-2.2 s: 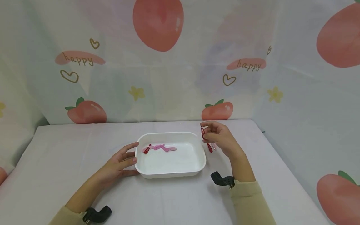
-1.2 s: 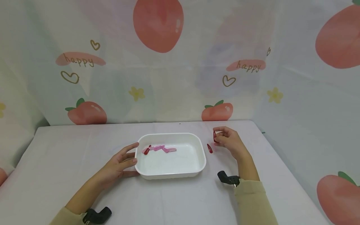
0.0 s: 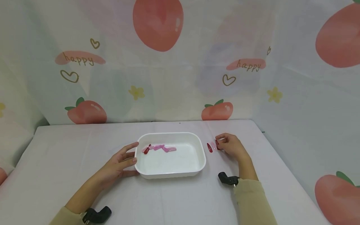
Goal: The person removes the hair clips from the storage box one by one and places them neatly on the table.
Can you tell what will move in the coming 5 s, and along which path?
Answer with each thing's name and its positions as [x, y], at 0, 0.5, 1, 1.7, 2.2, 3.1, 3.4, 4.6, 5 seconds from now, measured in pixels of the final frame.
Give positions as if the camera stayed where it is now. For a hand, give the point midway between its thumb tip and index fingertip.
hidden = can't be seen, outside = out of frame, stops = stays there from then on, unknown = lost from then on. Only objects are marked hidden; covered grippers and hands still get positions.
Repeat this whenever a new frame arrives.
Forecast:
pink hair clip: [172, 149] [172, 149] [172, 149] [172, 149] [172, 149] [173, 153] [173, 151] [177, 142] [176, 136]
right hand: [223, 142] [218, 135] [200, 134] [177, 137] [179, 140] [179, 150] [178, 151] [182, 136] [183, 134]

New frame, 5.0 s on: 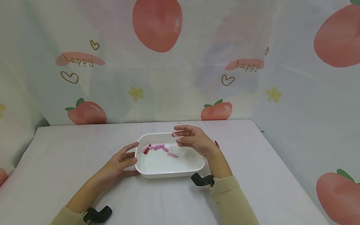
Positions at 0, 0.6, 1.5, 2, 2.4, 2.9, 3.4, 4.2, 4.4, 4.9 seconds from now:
pink hair clip: [175, 136] [191, 136] [217, 136] [222, 140] [222, 143] stops
right hand: [183, 134] [195, 134] [223, 131] [228, 136] [227, 139] [227, 140] [225, 135] [201, 133] [195, 132] [177, 135]

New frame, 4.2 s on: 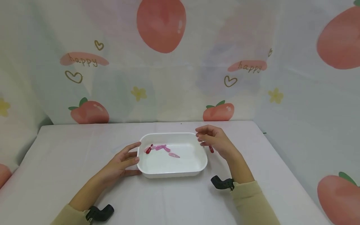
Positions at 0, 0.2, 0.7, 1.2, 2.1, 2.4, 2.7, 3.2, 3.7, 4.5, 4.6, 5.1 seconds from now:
light pink hair clip: [174, 155] [174, 155] [174, 155] [174, 155] [172, 151] [171, 147] [174, 141] [175, 141] [175, 139] [197, 135] [203, 136] [221, 133]
right hand: [203, 134] [197, 132] [180, 135] [177, 147] [177, 151] [177, 145] [179, 140] [182, 138] [182, 134] [201, 131] [207, 131] [225, 130]

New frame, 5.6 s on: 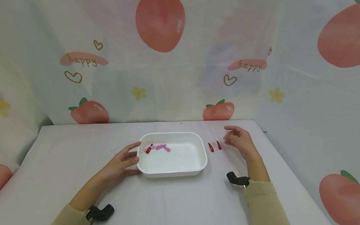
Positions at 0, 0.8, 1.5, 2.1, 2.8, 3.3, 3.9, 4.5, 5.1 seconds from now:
light pink hair clip: [226, 136] [226, 143] stops
right hand: [231, 131] [231, 140] [232, 140] [218, 132] [181, 138] [170, 141] [174, 148] [176, 150] [177, 147]

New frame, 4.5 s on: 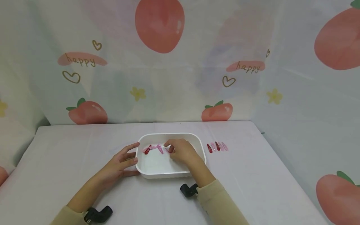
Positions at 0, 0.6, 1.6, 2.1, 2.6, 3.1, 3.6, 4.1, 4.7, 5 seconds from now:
bright pink hair clip: [169, 149] [168, 150] [169, 140] [175, 138] [186, 132] [193, 134] [205, 136] [214, 135] [219, 136] [222, 137]
right hand: [175, 150] [175, 147] [174, 138] [180, 134] [190, 129] [198, 130] [210, 131] [220, 130] [225, 130] [228, 131]

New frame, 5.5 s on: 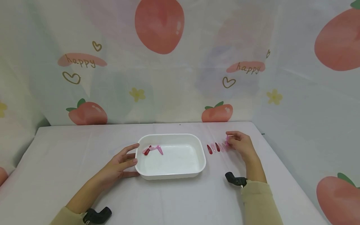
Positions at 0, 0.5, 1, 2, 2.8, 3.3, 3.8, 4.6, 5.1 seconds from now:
bright pink hair clip: [227, 140] [229, 144] [228, 146] hidden [228, 148] stops
right hand: [233, 135] [234, 139] [233, 141] [204, 132] [170, 132] [164, 142] [162, 151] [167, 152] [168, 148]

